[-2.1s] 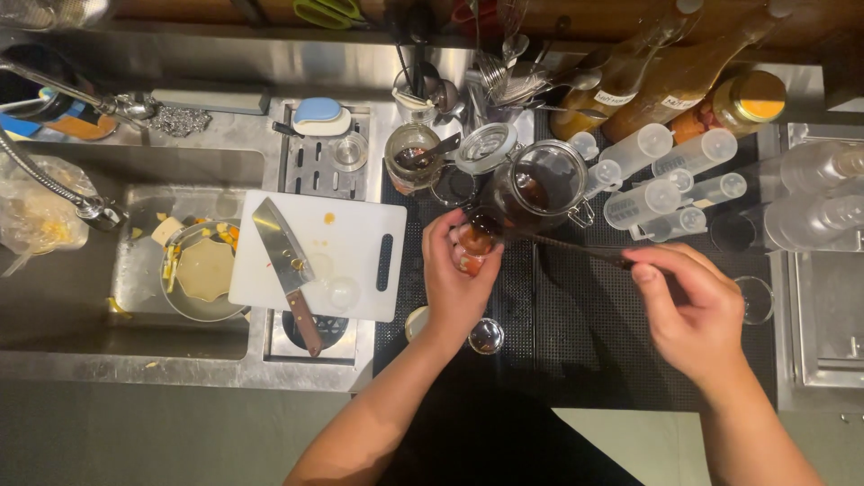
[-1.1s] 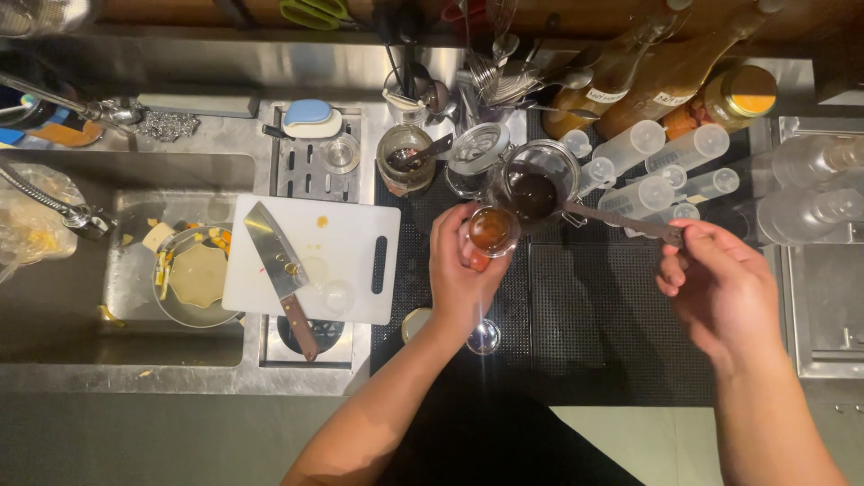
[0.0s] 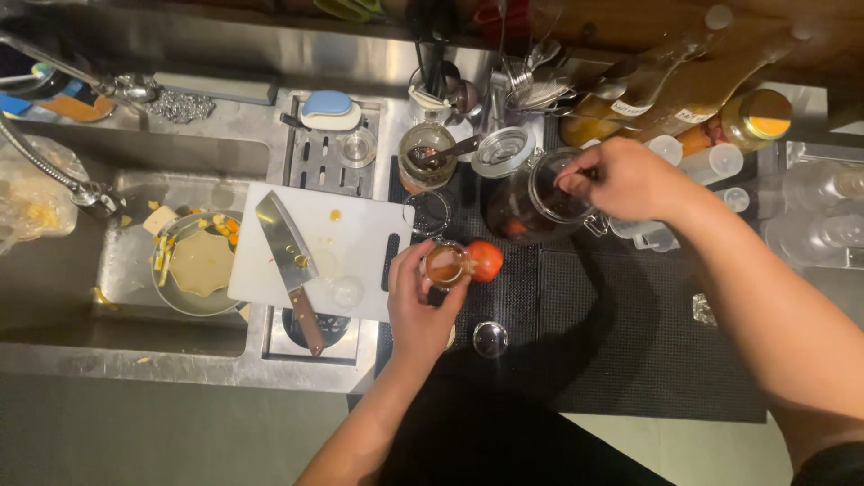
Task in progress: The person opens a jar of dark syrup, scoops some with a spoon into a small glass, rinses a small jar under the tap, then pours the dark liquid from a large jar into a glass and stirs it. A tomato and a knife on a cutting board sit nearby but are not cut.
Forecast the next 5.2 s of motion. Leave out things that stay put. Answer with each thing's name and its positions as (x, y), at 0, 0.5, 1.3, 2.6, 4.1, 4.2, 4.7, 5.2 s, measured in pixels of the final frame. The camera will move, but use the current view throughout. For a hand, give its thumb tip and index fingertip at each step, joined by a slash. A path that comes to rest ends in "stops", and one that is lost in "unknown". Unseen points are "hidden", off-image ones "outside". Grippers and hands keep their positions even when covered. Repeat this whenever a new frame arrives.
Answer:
long-handled metal ladle: (567, 185) (604, 184) (607, 186) (618, 186) (559, 188) (553, 189) (561, 188) (545, 182)
small clear plastic cup with hinged lid: (445, 265) (496, 232) (522, 199) (491, 213) (458, 249) (457, 250) (458, 248) (450, 253)
left hand: (465, 279)/(431, 241) (514, 250)/(480, 206) (543, 218)/(503, 180) (511, 235)/(470, 195) (478, 266)/(439, 229) (479, 266)/(440, 229) (478, 266)/(438, 230) (470, 269)/(432, 233)
right hand: (571, 185)/(566, 183) (684, 173)/(669, 177) (706, 182)/(684, 184) (700, 185)/(696, 187) (558, 183)/(559, 180) (551, 190)/(551, 187) (580, 188)/(587, 184) (547, 182)/(546, 175)

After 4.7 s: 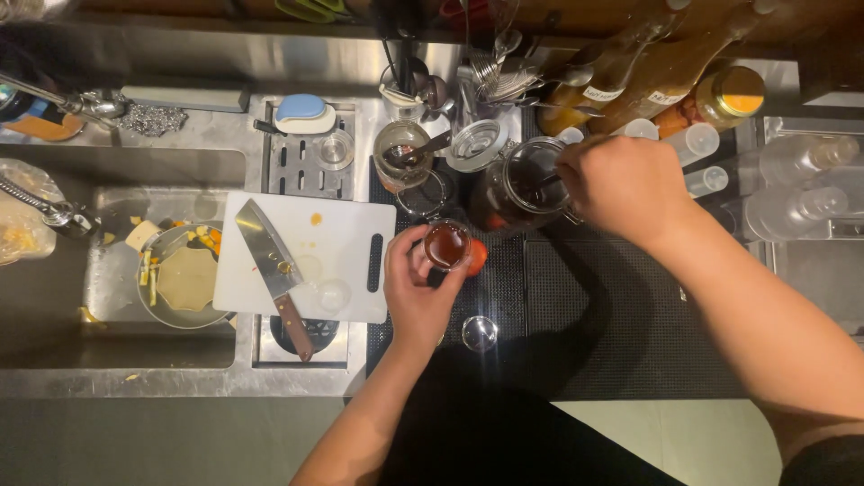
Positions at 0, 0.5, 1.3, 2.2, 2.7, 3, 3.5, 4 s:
long-handled metal ladle: (548, 180) (533, 174) (596, 176) (596, 179) (602, 194) (610, 206) (637, 181) (567, 189)
small clear plastic cup with hinged lid: (447, 244) (439, 250) (467, 236) (503, 203) (504, 205) (503, 209) (502, 212) (415, 284)
left hand: (468, 261)/(426, 227) (460, 264)/(419, 230) (486, 253)/(448, 217) (524, 221)/(485, 183) (524, 224)/(483, 184) (524, 228)/(481, 186) (523, 232)/(480, 190) (437, 306)/(393, 262)
right hand: (567, 178)/(574, 174) (534, 173)/(533, 167) (669, 159)/(658, 163) (681, 167)/(664, 166) (687, 187)/(676, 183) (701, 205)/(696, 208) (727, 199)/(713, 198) (586, 170)/(591, 170)

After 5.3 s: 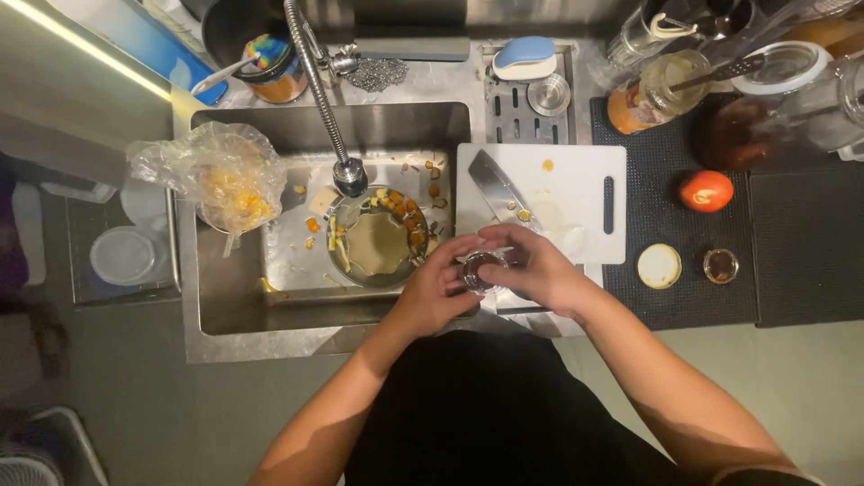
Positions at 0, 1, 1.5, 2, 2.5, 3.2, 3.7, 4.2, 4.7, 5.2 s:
small clear plastic cup with hinged lid: (482, 270) (474, 244) (477, 240) stops
left hand: (480, 295)/(477, 241) (467, 239)/(469, 231) (467, 232)/(466, 226) (471, 233)/(465, 227) (470, 234)/(466, 230) (471, 246)/(468, 221) (479, 255)/(482, 233) (479, 257)/(480, 234) (478, 252)/(483, 233) (472, 233)/(469, 229)
right hand: (485, 272)/(482, 239) (478, 240)/(482, 238) (479, 238)/(490, 238) (478, 260)/(481, 236) (476, 262)/(480, 242) (477, 259)/(482, 238) (484, 258)/(487, 235) (497, 235)/(497, 241) (496, 226)/(502, 231) (490, 233)/(497, 235)

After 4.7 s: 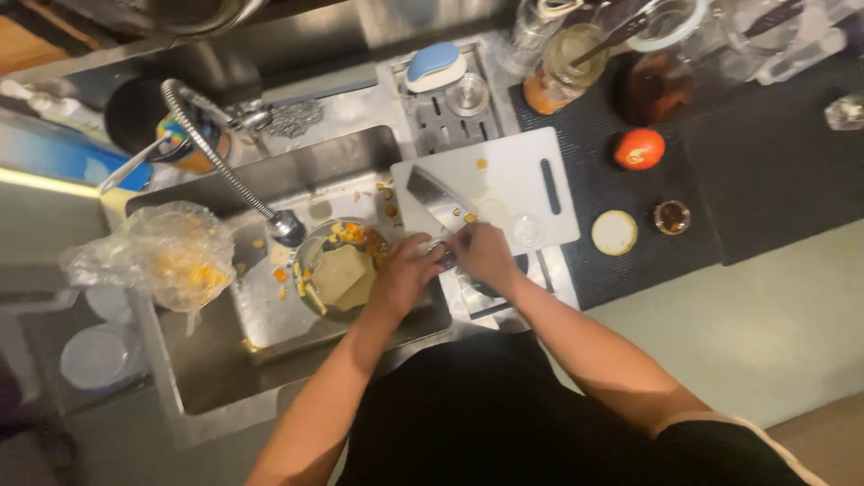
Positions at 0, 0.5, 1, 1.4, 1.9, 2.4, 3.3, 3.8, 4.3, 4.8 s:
small clear plastic cup with hinged lid: (443, 254) (440, 257) (437, 256) (442, 251) (576, 226) (682, 219) (713, 179) (611, 134) (463, 111) (450, 105)
tiny glass jar with dark contents: (671, 217) (671, 217) (671, 217) (671, 217) (671, 217) (659, 231) (698, 191) (604, 144) (462, 118) (449, 112)
left hand: (438, 269)/(437, 249) (429, 251)/(425, 247) (427, 261)/(422, 255) (435, 254)/(429, 249) (564, 224)/(558, 214) (681, 212)/(678, 202) (698, 183)/(676, 178) (599, 138)/(586, 134) (464, 107)/(437, 108) (449, 105)/(439, 113)
right hand: (449, 239)/(456, 242) (445, 248)/(452, 247) (446, 246)/(450, 247) (456, 247)/(459, 250) (637, 239)/(632, 234) (678, 240)/(665, 234) (726, 191)/(703, 188) (641, 166)/(620, 155) (645, 188)/(629, 183) (689, 204)/(676, 201)

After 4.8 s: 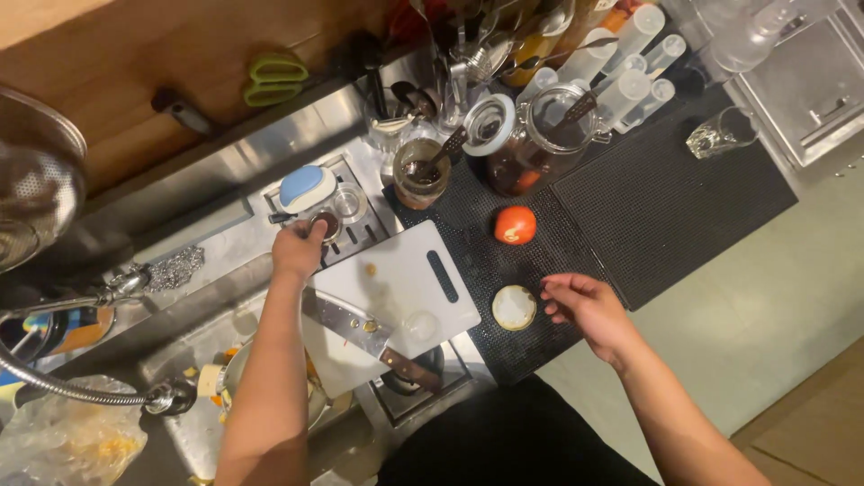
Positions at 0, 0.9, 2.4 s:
long-handled metal ladle: (574, 113) (540, 142) (576, 97)
small clear plastic cup with hinged lid: (420, 328) hidden (517, 196)
left hand: (324, 223)/(320, 229) (441, 340)/(388, 351) (543, 205)/(496, 181)
right hand: (555, 284)/(546, 280) (543, 140)/(552, 123) (649, 34)/(641, 51)

